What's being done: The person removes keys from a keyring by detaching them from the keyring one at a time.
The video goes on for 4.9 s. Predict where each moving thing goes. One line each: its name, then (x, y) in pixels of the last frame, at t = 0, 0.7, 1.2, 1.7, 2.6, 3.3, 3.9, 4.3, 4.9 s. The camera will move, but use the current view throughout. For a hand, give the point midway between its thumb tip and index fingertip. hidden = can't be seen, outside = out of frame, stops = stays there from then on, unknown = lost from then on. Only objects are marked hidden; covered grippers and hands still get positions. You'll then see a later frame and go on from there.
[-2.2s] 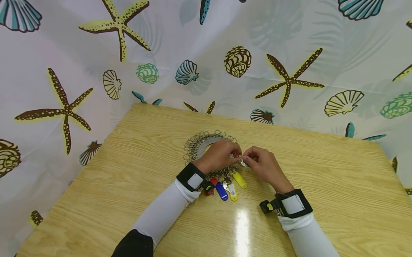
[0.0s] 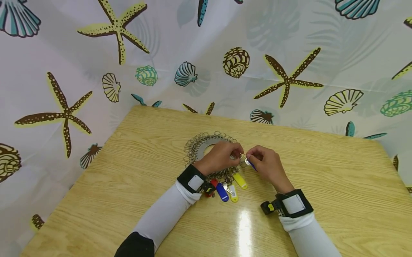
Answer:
key with blue tag: (250, 163) (295, 176) (343, 180) (345, 179) (339, 180) stops
key with yellow tag: (240, 181) (241, 181) (242, 182) (241, 181) (240, 181) (240, 183) (241, 168) (242, 162) (241, 162)
left hand: (241, 156) (249, 165) (249, 165) (248, 163) (235, 157) (231, 157) (232, 159) stops
right hand: (247, 154) (290, 163) (335, 168) (342, 169) (295, 158) (234, 171) (240, 157) (238, 154) (236, 155)

